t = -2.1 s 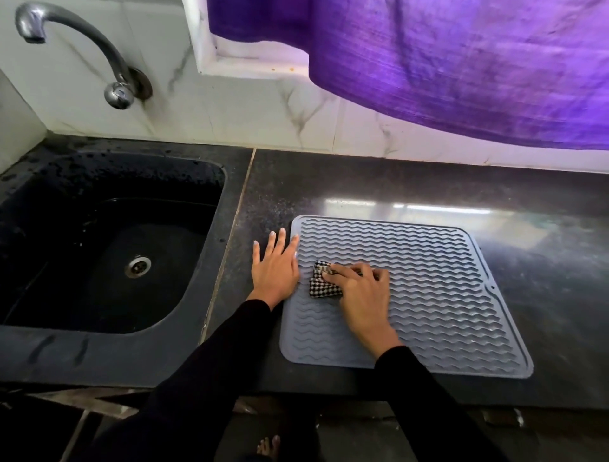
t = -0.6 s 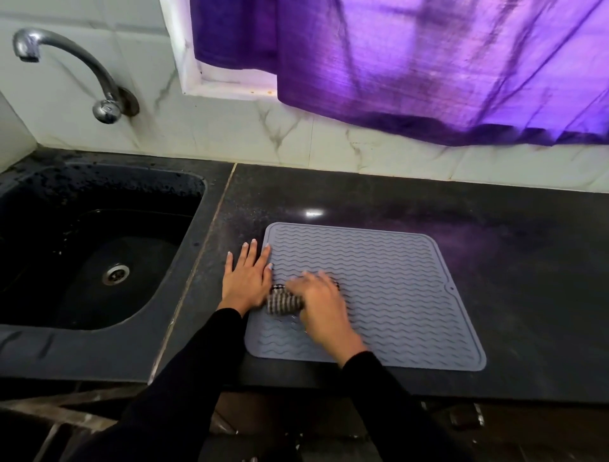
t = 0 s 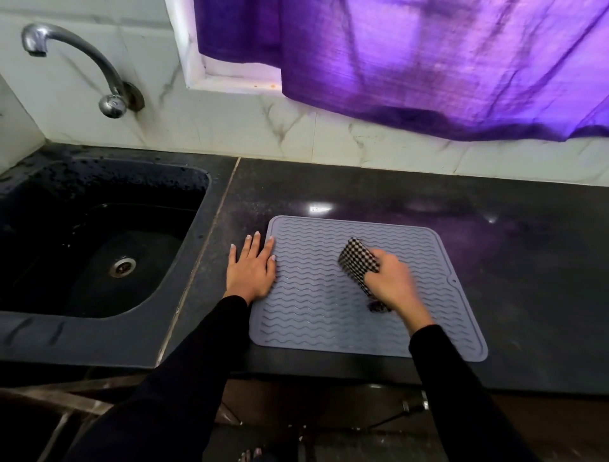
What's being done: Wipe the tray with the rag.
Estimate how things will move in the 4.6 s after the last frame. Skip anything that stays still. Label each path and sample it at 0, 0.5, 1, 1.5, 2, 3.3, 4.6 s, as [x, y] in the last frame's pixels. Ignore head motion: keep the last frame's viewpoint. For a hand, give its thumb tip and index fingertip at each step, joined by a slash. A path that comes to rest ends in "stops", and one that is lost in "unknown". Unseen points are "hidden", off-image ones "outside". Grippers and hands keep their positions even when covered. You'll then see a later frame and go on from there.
black and white checkered rag: [363, 267] [339, 303] [307, 301] [338, 300] [305, 312] [381, 297] [426, 291]
left hand: [271, 255]/[270, 234] [271, 255]/[269, 234] [265, 282]/[259, 258] [262, 282]/[259, 257] [261, 282]/[260, 259] [265, 281]/[260, 259] [270, 281]/[259, 260]
right hand: [367, 272]/[356, 251] [358, 311]/[323, 291] [299, 336]/[285, 301] [357, 311]/[333, 291] [309, 329]/[287, 298] [391, 303]/[383, 289] [428, 307]/[420, 279]

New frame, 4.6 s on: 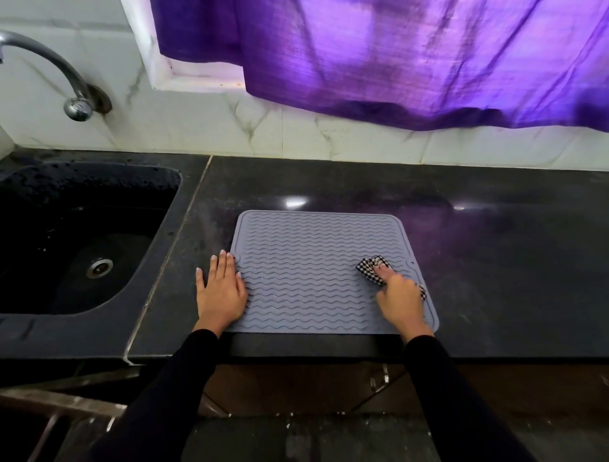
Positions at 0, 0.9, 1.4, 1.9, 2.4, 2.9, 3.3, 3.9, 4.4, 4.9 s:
black and white checkered rag: [383, 273] [377, 258] [379, 244] [398, 227] [370, 225] [357, 232] [355, 231] [324, 233] [315, 218] [302, 232]
left hand: [237, 272]/[227, 253] [239, 273]/[228, 253] [245, 245]/[233, 229] [246, 243]/[239, 226] stops
right hand: [384, 288]/[378, 263] [371, 260]/[370, 248] [364, 249]/[370, 235] [404, 211]/[398, 219] [361, 231]/[364, 216] [350, 237]/[349, 224] [350, 235]/[349, 222] [322, 241]/[313, 219] [318, 220]/[312, 209] [302, 241]/[293, 223]

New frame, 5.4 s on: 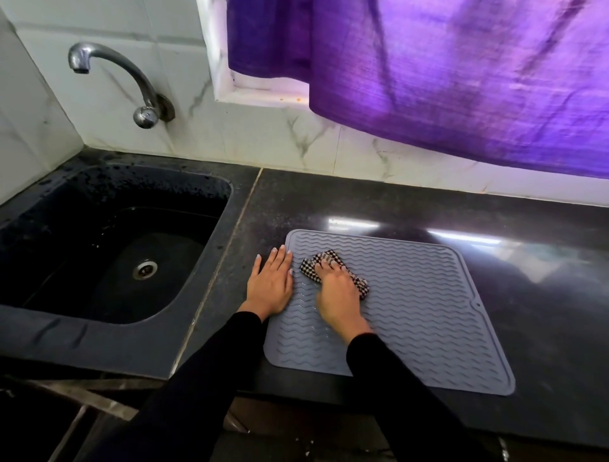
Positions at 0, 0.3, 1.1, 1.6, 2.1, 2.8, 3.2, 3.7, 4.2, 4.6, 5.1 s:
black and white checkered rag: [330, 271] [326, 271] [323, 279] [313, 286] [332, 276] [323, 287] [327, 313] [344, 286] [331, 315] [351, 320] [347, 310]
left hand: [290, 271]/[288, 248] [291, 268]/[289, 247] [290, 269]/[290, 248] [280, 278]/[276, 256] [281, 297]/[279, 271] [278, 309]/[279, 277] stops
right hand: [323, 288]/[317, 260] [336, 285]/[320, 267] [322, 291]/[313, 272] [313, 297]/[300, 273] [339, 290]/[327, 267] [320, 284]/[312, 269] [313, 320]/[311, 295] [354, 295]/[339, 277] [331, 317]/[318, 302] [345, 327]/[336, 310] [360, 323]/[340, 298]

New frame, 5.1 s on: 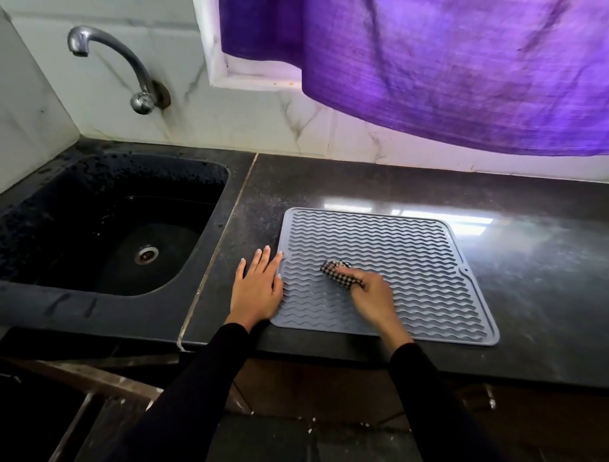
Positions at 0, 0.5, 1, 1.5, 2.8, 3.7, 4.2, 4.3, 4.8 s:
black and white checkered rag: [343, 275] [341, 295] [362, 276] [343, 293] [375, 298] [384, 301] [401, 286] [401, 273] [394, 301]
right hand: [355, 286]/[336, 265] [329, 319]/[324, 300] [365, 276]/[357, 260] [341, 311]/[327, 294] [363, 305]/[351, 284] [370, 322]/[368, 309] [405, 271]/[395, 263] [410, 280]/[401, 266] [389, 308]/[380, 292]

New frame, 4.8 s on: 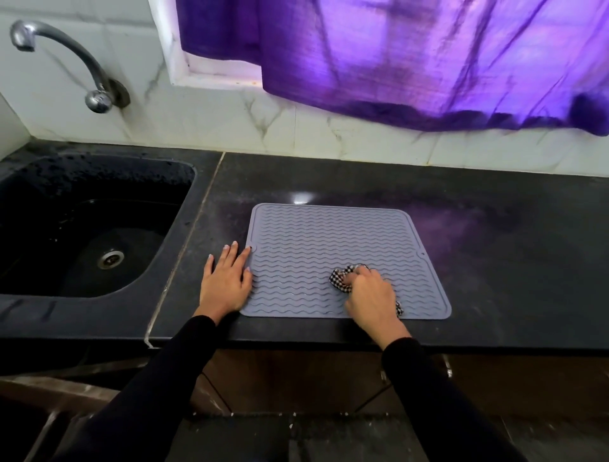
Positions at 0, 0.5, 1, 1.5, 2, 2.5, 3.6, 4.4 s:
black and white checkered rag: [358, 284] [369, 286] [399, 273] [352, 285] [296, 287] [313, 272] [278, 253] [277, 249]
right hand: [353, 291]/[345, 277] [351, 300]/[361, 279] [400, 261]/[396, 259] [352, 302]/[346, 277] [294, 303]/[288, 273] [316, 263]/[311, 254] [276, 259]/[268, 247] [272, 249]/[266, 239]

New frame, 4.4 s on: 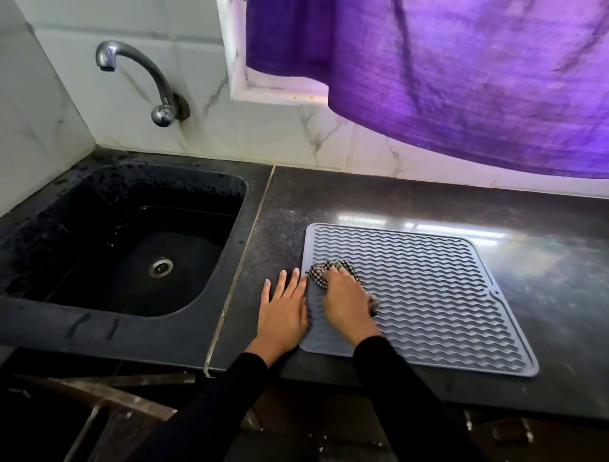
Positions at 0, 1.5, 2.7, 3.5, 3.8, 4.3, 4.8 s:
black and white checkered rag: [338, 279] [362, 274] [339, 316] [345, 326] [345, 315] [352, 304] [359, 299]
left hand: [305, 298]/[305, 270] [305, 297]/[305, 269] [303, 316]/[299, 281] [307, 326]/[300, 293] [302, 333]/[297, 310] [333, 327]/[318, 276] [329, 318]/[315, 275]
right hand: [333, 279]/[325, 266] [364, 274]/[356, 260] [317, 317]/[327, 300] [321, 350]/[326, 347] [327, 319]/[330, 308] [339, 305]/[341, 294] [354, 287]/[345, 277]

